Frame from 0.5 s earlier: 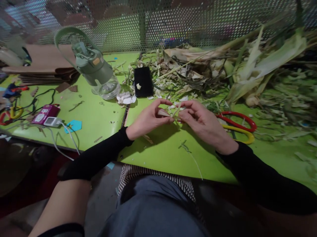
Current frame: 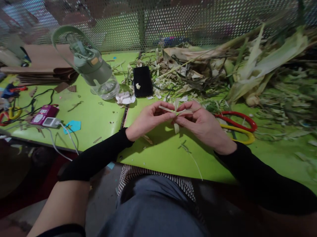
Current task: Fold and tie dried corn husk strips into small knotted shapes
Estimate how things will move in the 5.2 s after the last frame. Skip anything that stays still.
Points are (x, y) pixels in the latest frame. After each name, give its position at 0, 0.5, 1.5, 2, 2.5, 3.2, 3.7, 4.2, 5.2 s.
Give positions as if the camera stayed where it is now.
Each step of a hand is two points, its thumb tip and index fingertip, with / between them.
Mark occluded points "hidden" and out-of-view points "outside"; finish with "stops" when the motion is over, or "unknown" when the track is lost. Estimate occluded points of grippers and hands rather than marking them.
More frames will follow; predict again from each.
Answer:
knotted pale corn husk strip: (176, 114) (176, 114) (177, 118) (171, 115) (176, 113) (176, 114) (175, 113) (170, 111) (175, 114)
left hand: (177, 114)/(173, 108) (175, 113)/(172, 107) (178, 117)/(176, 115) (173, 110)/(169, 108) (178, 117)/(173, 112) (181, 117)/(172, 111) (179, 116)/(171, 112) (172, 112)/(167, 108) (178, 117)/(172, 118)
right hand: (171, 117)/(176, 113) (173, 112)/(178, 114) (176, 113)/(178, 112) (175, 123)/(168, 123) (176, 111)/(179, 113) (174, 115)/(179, 117) (175, 114)/(177, 114) (173, 118)/(173, 120) (176, 113)/(180, 109)

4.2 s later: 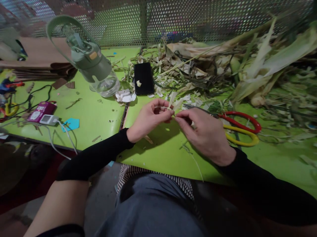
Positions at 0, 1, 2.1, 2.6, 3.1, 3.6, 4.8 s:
knotted pale corn husk strip: (172, 111) (178, 114) (174, 118) (176, 115) (178, 114) (175, 118) (174, 122)
left hand: (174, 112)/(169, 107) (180, 117)/(174, 117) (178, 125)/(175, 113) (182, 117)/(178, 113) (179, 116)/(178, 109) (178, 122)/(181, 103) (179, 120)/(178, 110)
right hand: (175, 117)/(175, 120) (178, 113)/(182, 109) (178, 118)/(173, 118) (181, 117)/(174, 118) (180, 114)/(178, 113) (178, 116)/(176, 115) (176, 122)/(174, 124)

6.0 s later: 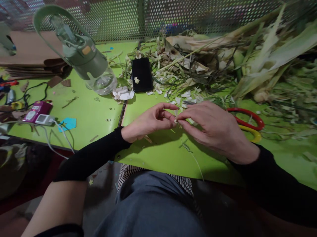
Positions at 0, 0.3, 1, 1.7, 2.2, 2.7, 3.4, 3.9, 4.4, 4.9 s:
knotted pale corn husk strip: (176, 119) (176, 120) (180, 120) (181, 120) (180, 126) (180, 114) (181, 114) (180, 117) (183, 116) (185, 119)
left hand: (176, 126)/(178, 110) (177, 122)/(176, 108) (180, 119)/(177, 106) (187, 127)/(181, 110) (184, 131)/(183, 112) (181, 114)/(178, 106) (177, 114)/(175, 106) (182, 121)/(176, 119) (187, 123)/(183, 113) (189, 122)/(185, 117)
right hand: (180, 119)/(175, 121) (181, 120)/(175, 120) (184, 117)/(181, 121) (182, 121)/(184, 121) (178, 125)/(181, 127) (178, 118)/(181, 111) (183, 112)/(182, 113) (181, 112)/(182, 114) (183, 110)/(185, 112) (189, 111)/(186, 108)

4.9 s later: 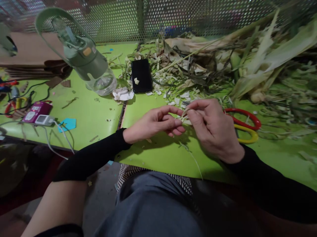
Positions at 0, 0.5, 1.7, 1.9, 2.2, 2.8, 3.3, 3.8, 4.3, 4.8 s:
knotted pale corn husk strip: (184, 119) (181, 121) (181, 116) (183, 117) (178, 109) (175, 110) (178, 116) (180, 114) (180, 110) (178, 113)
left hand: (189, 122)/(185, 117) (187, 128)/(179, 121) (186, 117)/(177, 117) (185, 119)/(176, 120) (178, 112)/(176, 108) (178, 112)/(171, 109) (185, 117)/(179, 113) (179, 114)/(176, 113) (178, 115)/(176, 111) (174, 113)/(171, 115)
right hand: (189, 111)/(185, 109) (186, 113)/(181, 108) (184, 112)/(188, 117) (187, 110)/(191, 116) (180, 109)/(182, 111) (184, 113)/(190, 117) (178, 110)/(181, 112) (180, 108)/(186, 109) (179, 110)/(181, 112) (176, 112)/(180, 114)

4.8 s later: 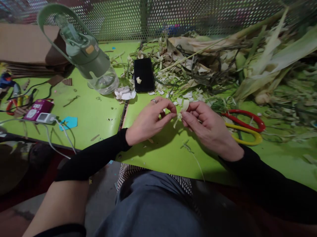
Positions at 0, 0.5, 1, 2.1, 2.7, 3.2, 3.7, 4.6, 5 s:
knotted pale corn husk strip: (181, 113) (182, 112) (183, 113) (179, 116) (178, 121) (181, 122) (184, 124) (185, 118) (185, 114)
left hand: (177, 114)/(174, 115) (181, 112)/(179, 111) (184, 112)/(178, 113) (191, 121)/(173, 117) (181, 126)/(179, 126) (173, 129)/(173, 127) (185, 127)/(183, 128) (186, 123)/(182, 121) (189, 121)/(181, 115)
right hand: (179, 112)/(183, 114) (181, 111)/(184, 112) (181, 111)/(182, 113) (185, 115)/(188, 112) (177, 118)/(178, 114) (174, 122)/(175, 122) (182, 114)/(183, 115) (184, 112)/(188, 116) (185, 112)/(188, 120)

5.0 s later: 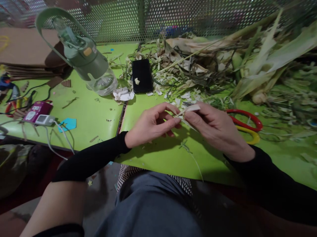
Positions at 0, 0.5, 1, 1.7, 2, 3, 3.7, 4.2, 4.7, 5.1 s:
knotted pale corn husk strip: (182, 115) (184, 119) (181, 115) (183, 120) (183, 118) (183, 116) (180, 116) (186, 119) (185, 124) (184, 121)
left hand: (186, 121)/(179, 115) (190, 124)/(177, 122) (181, 116)/(174, 113) (188, 121)/(176, 129) (183, 120)/(178, 126) (184, 113)/(178, 117) (184, 116)/(177, 116) (176, 123)/(180, 124) (182, 129)/(179, 120) (185, 125)/(183, 121)
right hand: (182, 113)/(185, 120) (184, 112)/(191, 123) (181, 111)/(183, 119) (185, 112)/(187, 122) (187, 110)/(187, 120) (185, 112)/(185, 116) (182, 112)/(183, 116) (198, 111)/(182, 114) (184, 116)/(185, 121) (178, 111)/(180, 118)

